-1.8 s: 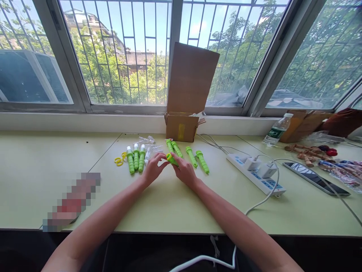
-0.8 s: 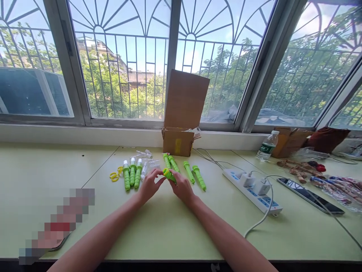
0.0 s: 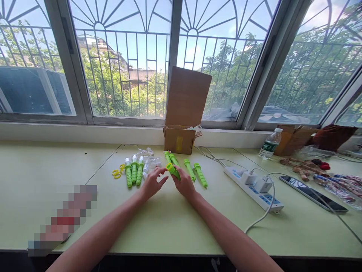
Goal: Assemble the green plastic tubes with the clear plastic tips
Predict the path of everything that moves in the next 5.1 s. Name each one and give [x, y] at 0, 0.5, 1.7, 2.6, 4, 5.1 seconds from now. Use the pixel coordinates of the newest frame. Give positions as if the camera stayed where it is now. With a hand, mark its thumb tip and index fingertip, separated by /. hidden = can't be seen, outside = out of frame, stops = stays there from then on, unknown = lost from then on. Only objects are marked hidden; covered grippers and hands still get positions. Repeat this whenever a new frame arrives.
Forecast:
green ribbed plastic tube: [174, 172] [172, 172] [169, 175] [168, 176] [169, 176] [174, 172]
yellow plastic ring: [169, 167] [168, 176] [163, 172] [164, 173] [165, 173] [170, 167]
left hand: [167, 177]/[167, 171] [166, 180]/[168, 179] [164, 171]/[165, 170] [168, 176]/[165, 171] [169, 178]/[165, 174] [172, 172]/[170, 170]
right hand: [173, 175]/[172, 166] [170, 176]/[170, 165] [169, 179]/[167, 168] [170, 181]/[165, 168] [171, 180]/[166, 168] [173, 174]/[172, 162]

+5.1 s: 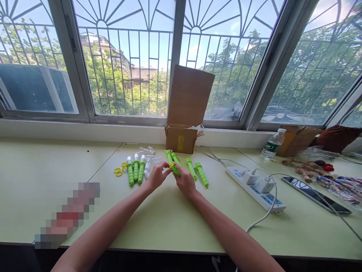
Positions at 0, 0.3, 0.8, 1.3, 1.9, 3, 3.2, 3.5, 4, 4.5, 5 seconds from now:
green ribbed plastic tube: [176, 171] [177, 171] [177, 170] [177, 170] [176, 170] [176, 171] [176, 172] [176, 176] [178, 180] stops
right hand: [175, 173]/[174, 161] [178, 174]/[175, 162] [177, 173]/[175, 161] [175, 172]/[175, 160] [172, 172]/[173, 160] [170, 173]/[172, 161] [171, 173]/[172, 161] [170, 174]/[170, 163] [172, 176]/[169, 166] [172, 176]/[170, 172] [172, 177]/[170, 172]

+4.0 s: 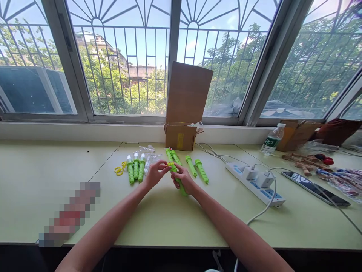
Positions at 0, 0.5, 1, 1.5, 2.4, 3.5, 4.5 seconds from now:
green ribbed plastic tube: [178, 178] [179, 180] [179, 180] [173, 171] stops
right hand: [171, 173]/[169, 164] [172, 174]/[170, 170] [172, 174]/[170, 170] [168, 172]/[169, 167] [170, 171]/[170, 175] [170, 170]/[171, 176] [168, 175]/[170, 172]

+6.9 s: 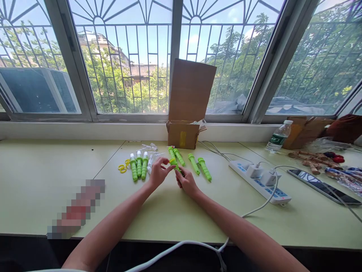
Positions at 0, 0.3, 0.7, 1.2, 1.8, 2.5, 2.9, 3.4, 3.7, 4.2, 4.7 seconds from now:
right hand: [175, 171]/[173, 171] [175, 171]/[173, 172] [176, 170]/[175, 175] [177, 170]/[176, 175] [174, 174]/[175, 173] [175, 174]/[175, 174] [173, 172]/[173, 172] [174, 173]/[178, 177] stops

